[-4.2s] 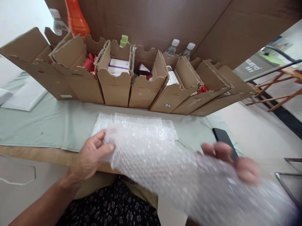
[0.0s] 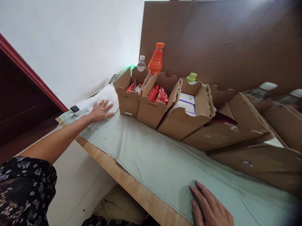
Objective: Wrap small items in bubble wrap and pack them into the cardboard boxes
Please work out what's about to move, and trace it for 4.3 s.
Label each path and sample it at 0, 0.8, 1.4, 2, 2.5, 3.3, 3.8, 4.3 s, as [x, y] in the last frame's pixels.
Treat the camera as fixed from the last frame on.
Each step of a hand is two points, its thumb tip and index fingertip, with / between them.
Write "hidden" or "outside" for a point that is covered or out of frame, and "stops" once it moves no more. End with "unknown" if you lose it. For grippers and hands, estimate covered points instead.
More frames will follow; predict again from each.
left hand: [113, 112]/[112, 104] [195, 204]/[202, 188] [182, 206]/[202, 198] outside/[216, 219] outside/[215, 219] outside outside [231, 205]/[228, 171]
right hand: [196, 198]/[191, 185] outside outside outside outside unknown

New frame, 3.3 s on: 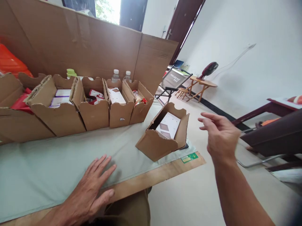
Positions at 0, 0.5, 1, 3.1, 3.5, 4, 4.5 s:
bubble wrap strip: hidden hidden hidden outside [47, 192] [74, 173] [79, 172]
cardboard box with white carton: [164, 132] [155, 130] [131, 124] [132, 117] stops
left hand: [110, 186]/[117, 166] [146, 170]/[134, 141] [111, 146]/[104, 128] [3, 197]/[8, 199] [89, 219]/[89, 220] [85, 210]/[88, 213] [67, 199]/[68, 173]
right hand: [202, 116]/[202, 115] [178, 122]/[167, 122] [151, 129]/[148, 129] unknown

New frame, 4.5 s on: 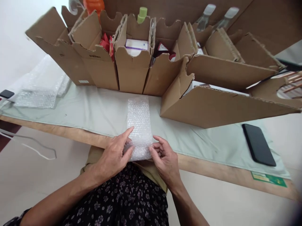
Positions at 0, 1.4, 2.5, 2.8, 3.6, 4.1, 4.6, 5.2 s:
bubble wrap strip: [139, 130] [140, 120] [143, 126] [146, 123] [155, 140] [227, 74] [195, 85] hidden
left hand: [130, 145]/[132, 127] [131, 138]/[137, 130] [134, 126]/[136, 119] [131, 132]/[130, 123] [154, 144]/[154, 137] [149, 145]/[154, 140] [149, 149]/[156, 146] [148, 135]/[151, 130]
right hand: [150, 146]/[151, 137] [148, 146]/[143, 143] [150, 138]/[148, 129] [152, 130]/[148, 125] [164, 149]/[164, 145] [247, 63]/[235, 75] [192, 75]/[191, 83] outside

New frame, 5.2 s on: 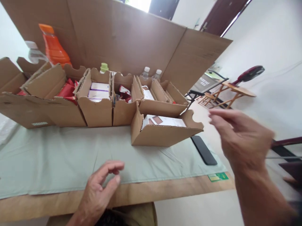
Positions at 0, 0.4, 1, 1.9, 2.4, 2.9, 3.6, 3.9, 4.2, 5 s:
cardboard box with white carton: [164, 126] [163, 126] [161, 136] [159, 147] [186, 161] [202, 126] [190, 110] [189, 106] [186, 103] [186, 103]
cardboard box with red snack bag: [175, 95] [175, 95] [175, 95] [175, 95] [175, 95] [175, 95] [175, 95] [175, 95] [169, 105] [179, 160]
right hand: [208, 117]/[203, 115] [176, 140]/[176, 133] [173, 159]/[171, 151] [179, 151]/[175, 136] unknown

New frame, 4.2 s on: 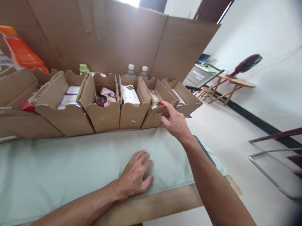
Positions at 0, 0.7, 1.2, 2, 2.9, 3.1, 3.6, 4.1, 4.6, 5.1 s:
bubble wrap strip: hidden hidden hidden hidden outside outside [11, 200] [66, 200] [63, 186] [55, 187]
cardboard box with red snack bag: [155, 104] [159, 173] [141, 160] [121, 133] [111, 132] stops
left hand: [149, 176]/[153, 163] [107, 207]/[101, 174] [112, 218]/[94, 180] [90, 161]/[83, 135] outside outside outside outside [54, 208]/[62, 189] outside/[45, 214]
right hand: [162, 116]/[161, 105] outside/[247, 215] [166, 153]/[156, 141] [137, 164]/[143, 149] unknown

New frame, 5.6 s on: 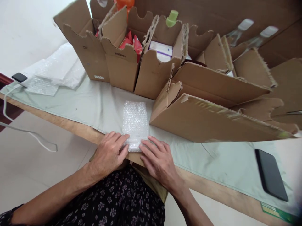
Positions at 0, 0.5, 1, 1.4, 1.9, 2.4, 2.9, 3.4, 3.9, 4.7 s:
bubble wrap strip: [135, 127] [137, 132] [138, 134] [139, 136] [171, 165] [216, 90] [180, 100] [183, 97] stops
cardboard box with red snack bag: [217, 108] [217, 108] [217, 108] [217, 108] [217, 108] [221, 118] [216, 121] [206, 116] [237, 159] [237, 151]
left hand: [126, 143]/[130, 137] [126, 137]/[129, 132] [127, 134]/[129, 127] [127, 145]/[126, 133] [164, 168]/[164, 142] [177, 121]/[190, 119] [181, 119]/[191, 117] [162, 120]/[155, 94] [172, 163]/[173, 134] [188, 196]/[220, 174]
right hand: [145, 155]/[139, 150] [146, 147]/[144, 139] [145, 146]/[147, 134] [146, 141]/[143, 134] [192, 178]/[184, 167] [231, 89]/[226, 91] [180, 99]/[170, 94] [264, 153]/[268, 142] [244, 188]/[241, 178] [278, 162]/outside

